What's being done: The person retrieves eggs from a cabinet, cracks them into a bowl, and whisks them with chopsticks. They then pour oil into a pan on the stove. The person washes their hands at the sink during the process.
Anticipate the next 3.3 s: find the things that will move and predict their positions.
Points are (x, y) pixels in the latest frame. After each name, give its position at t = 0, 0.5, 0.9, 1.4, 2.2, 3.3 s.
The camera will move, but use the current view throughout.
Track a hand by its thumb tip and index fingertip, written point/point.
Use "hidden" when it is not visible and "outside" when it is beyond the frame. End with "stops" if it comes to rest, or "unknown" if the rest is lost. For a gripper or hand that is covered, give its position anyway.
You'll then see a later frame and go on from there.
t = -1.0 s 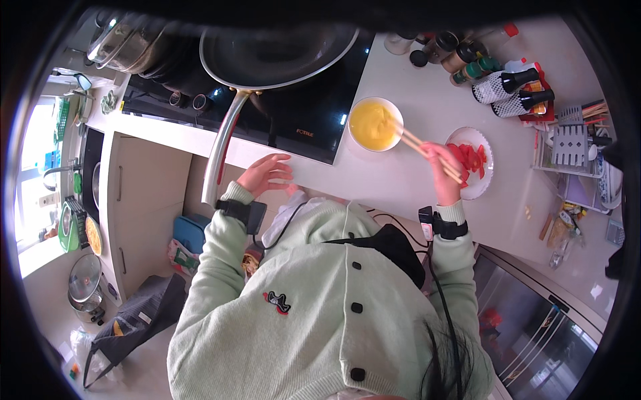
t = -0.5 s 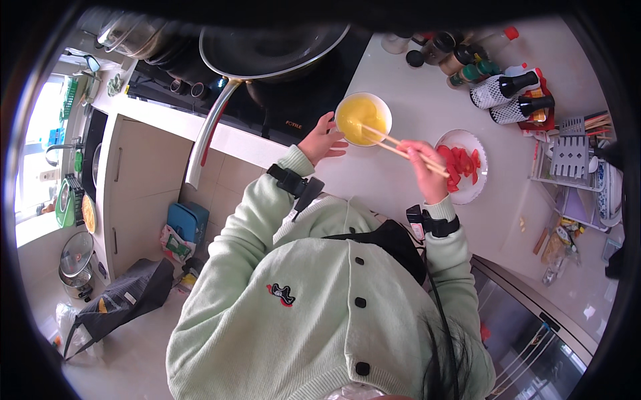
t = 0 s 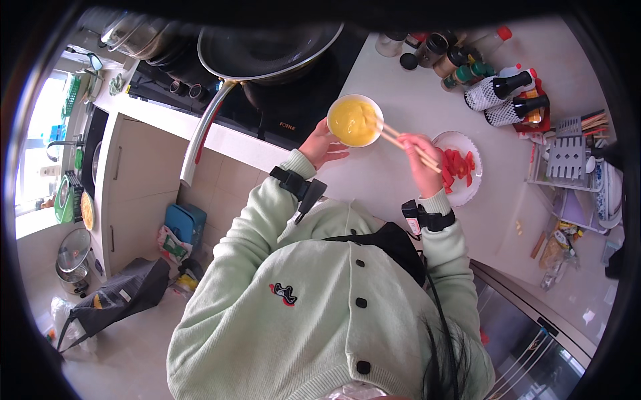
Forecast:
pair of wooden chopsticks: (407, 146) (398, 145) (403, 141) (411, 135) (412, 131) (405, 138)
right hand: (402, 146)/(397, 144) (405, 141)/(400, 136) (416, 133)/(409, 129) (418, 127)/(409, 125) stops

